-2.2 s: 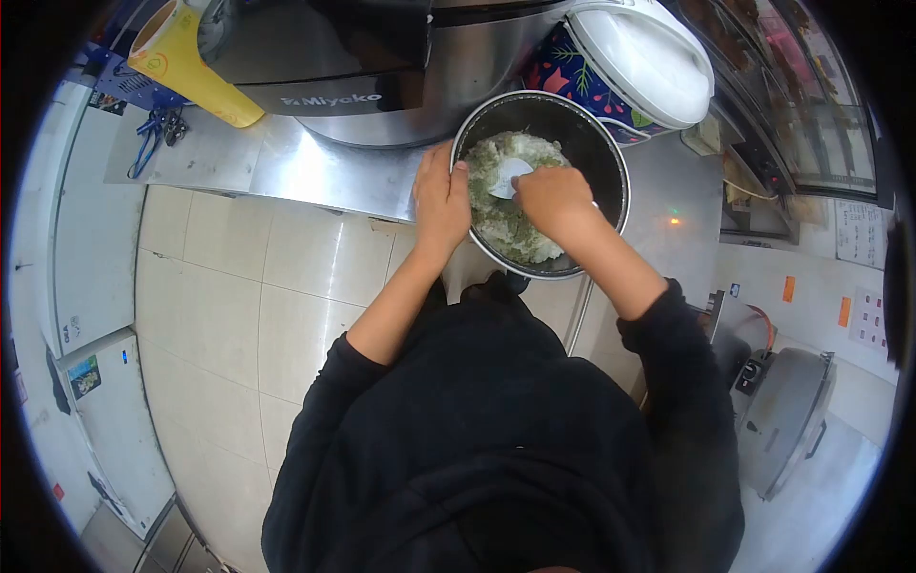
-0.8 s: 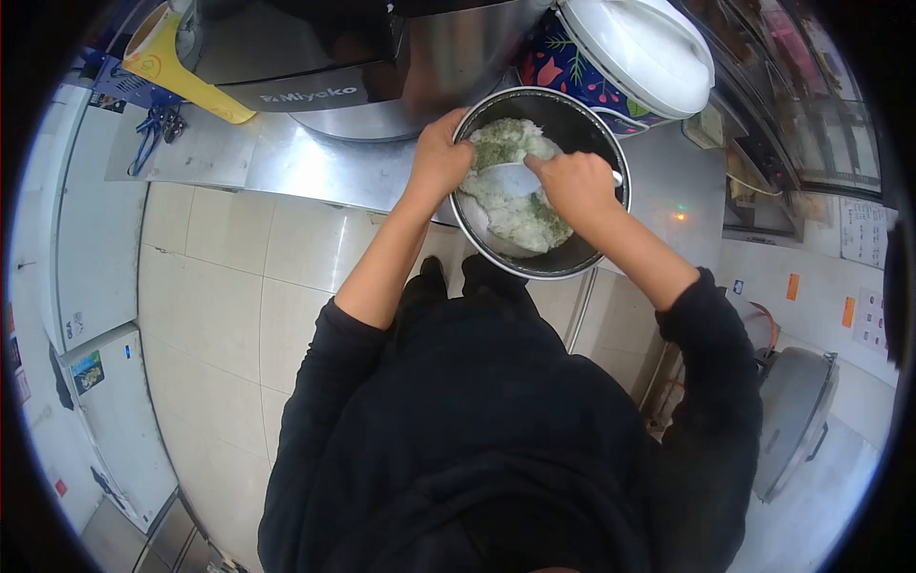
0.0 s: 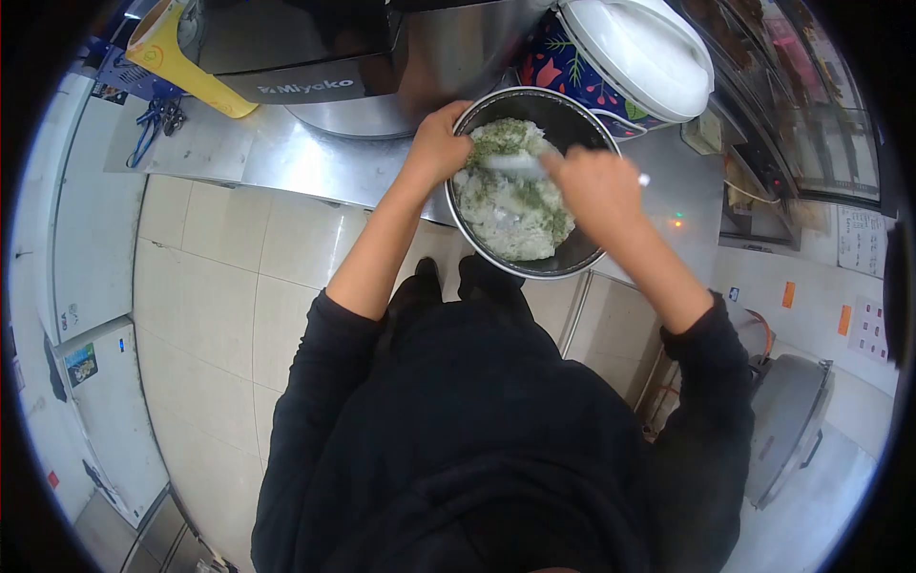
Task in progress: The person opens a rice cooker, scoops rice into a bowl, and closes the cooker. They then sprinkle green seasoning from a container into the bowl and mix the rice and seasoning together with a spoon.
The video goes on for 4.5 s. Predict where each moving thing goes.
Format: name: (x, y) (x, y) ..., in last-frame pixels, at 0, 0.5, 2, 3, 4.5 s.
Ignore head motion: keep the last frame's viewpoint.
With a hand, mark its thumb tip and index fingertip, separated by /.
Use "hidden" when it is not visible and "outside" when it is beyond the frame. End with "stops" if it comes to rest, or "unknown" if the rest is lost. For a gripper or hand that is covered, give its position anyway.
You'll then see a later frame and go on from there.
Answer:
white plastic rice spoon: (538, 166) (530, 225) (532, 161) (501, 190) (544, 160)
right hand: (563, 175)/(556, 169) (561, 225)/(554, 218) (556, 162)/(556, 162) (529, 200)/(531, 200) (571, 159)/(569, 159)

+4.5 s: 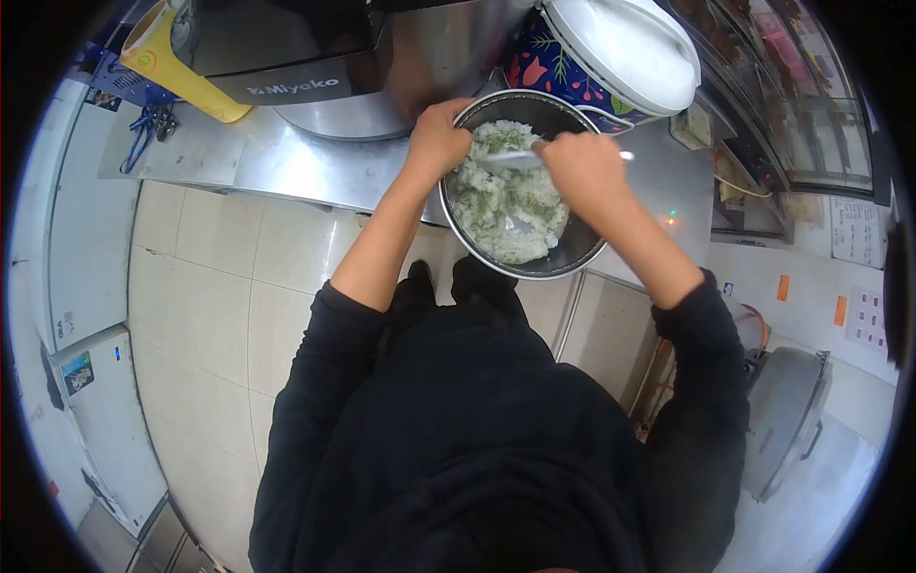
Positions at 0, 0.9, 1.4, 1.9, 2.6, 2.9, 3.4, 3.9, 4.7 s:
white plastic rice spoon: (531, 156) (544, 140) (546, 215) (559, 194) (550, 201) (550, 185) (566, 227) (509, 170) (519, 130)
right hand: (558, 155)/(556, 155) (560, 155)/(561, 160) (571, 213)/(570, 214) (577, 207)/(571, 206) (578, 205)/(576, 202) (582, 197)/(582, 199) (594, 216)/(588, 217) (532, 191)/(534, 189) (542, 153)/(543, 151)

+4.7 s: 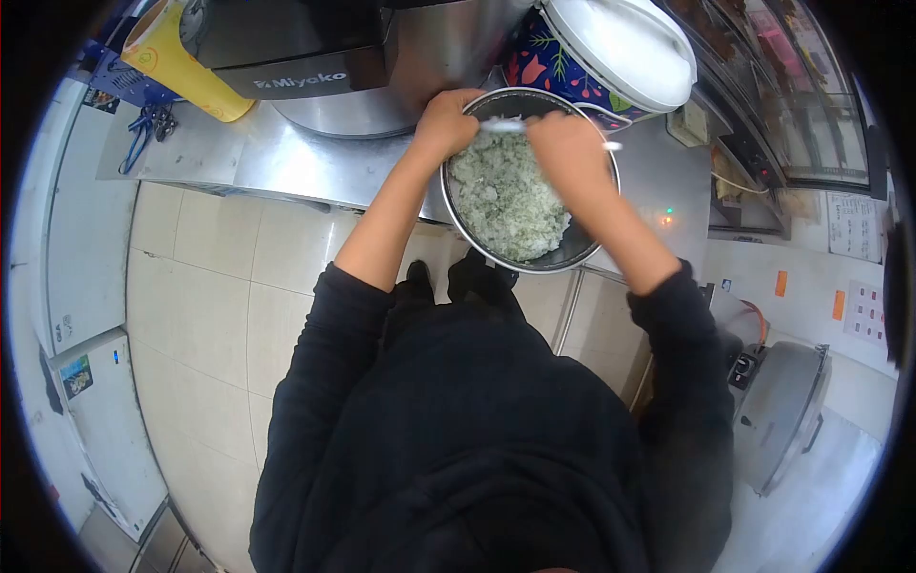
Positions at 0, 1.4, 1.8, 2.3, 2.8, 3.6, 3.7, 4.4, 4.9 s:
white plastic rice spoon: (520, 126) (550, 203) (490, 139) (538, 190) (528, 102) (544, 204) (527, 172) (548, 209) (507, 165)
left hand: (474, 120)/(490, 102) (448, 157)/(447, 125) (444, 161)/(440, 125) (446, 165)/(446, 125) (447, 168)/(449, 128) stops
right hand: (542, 149)/(543, 147) (567, 189)/(566, 189) (521, 140)/(521, 137) (563, 183)/(566, 186) (546, 120)/(548, 121) (570, 204)/(572, 206) (551, 171)/(555, 173) (576, 206)/(578, 209) (537, 173)/(536, 175)

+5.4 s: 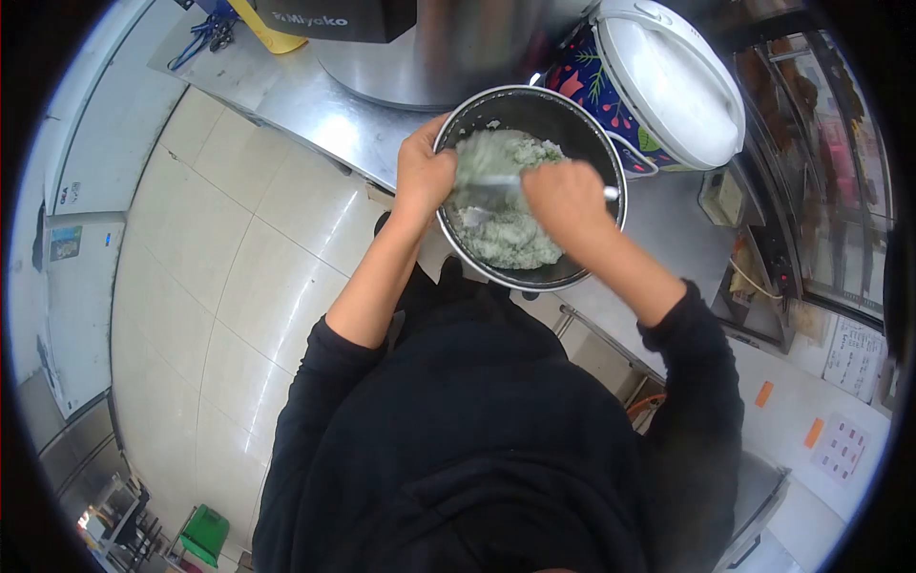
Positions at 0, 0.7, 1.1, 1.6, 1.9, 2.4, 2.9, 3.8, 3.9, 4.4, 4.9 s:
white plastic rice spoon: (514, 182) (543, 220) (527, 132) (530, 214) (513, 136) (518, 196) (521, 202) (555, 237) (551, 240) (524, 175) (547, 177)
left hand: (450, 156)/(465, 119) (451, 143)/(460, 113) (436, 157)/(444, 121) (446, 134)/(453, 99) (444, 150)/(459, 114) (446, 151)/(462, 117) (457, 143)/(475, 107) (447, 151)/(458, 108) (456, 147)/(476, 111) (444, 162)/(457, 122) (441, 156)/(452, 120)
right hand: (543, 192)/(544, 196) (568, 217)/(569, 221) (555, 144)/(554, 147) (564, 214)/(565, 219) (544, 153)/(547, 159) (548, 199)/(548, 201) (544, 219)/(545, 218) (579, 248)/(576, 248) (578, 240)/(577, 244) (551, 189)/(551, 192) (570, 186)/(572, 189)

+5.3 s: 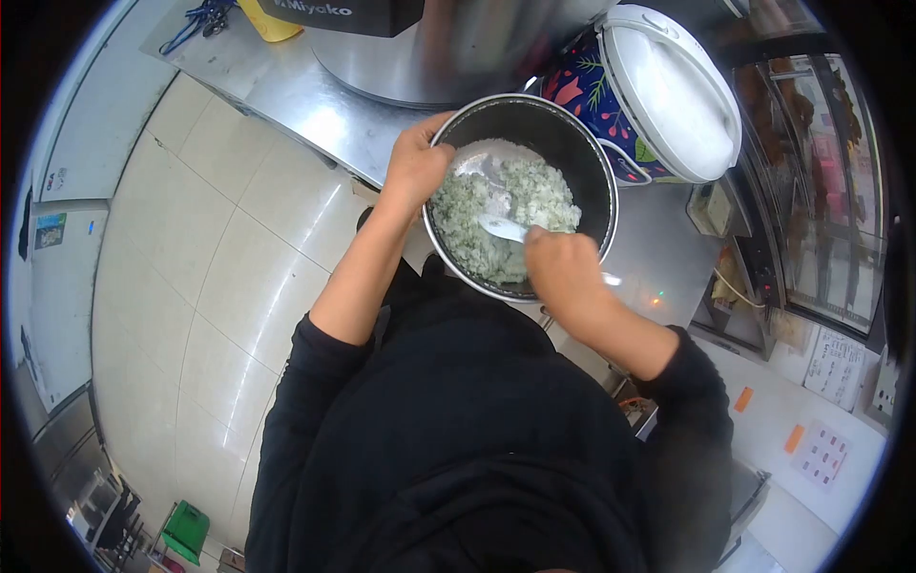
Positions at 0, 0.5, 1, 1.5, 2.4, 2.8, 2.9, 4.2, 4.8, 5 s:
dark metal pot of seasoned rice: (520, 198) (521, 197) (519, 193) (515, 183) (515, 182) (515, 182) (514, 182) (519, 192) (513, 178) (510, 179)
white plastic rice spoon: (518, 232) (540, 140) (522, 194) (500, 194) (534, 218) (545, 155) (579, 159) (547, 243) (501, 156) (550, 199)
left hand: (450, 151)/(468, 121) (446, 158)/(465, 126) (441, 168)/(450, 130) (439, 143)/(455, 108) (437, 144)/(455, 109) (434, 146)/(450, 110) (434, 145)/(451, 110) (449, 151)/(462, 110) (434, 158)/(447, 113) (433, 160)/(448, 114)
right hand: (543, 250)/(544, 251) (558, 153)/(562, 156) (554, 214)/(556, 214) (528, 209)/(529, 204) (555, 237)/(554, 234) (570, 166)/(568, 164) (587, 170)/(587, 169) (575, 238)/(575, 240) (528, 166)/(529, 163) (565, 214)/(563, 209)

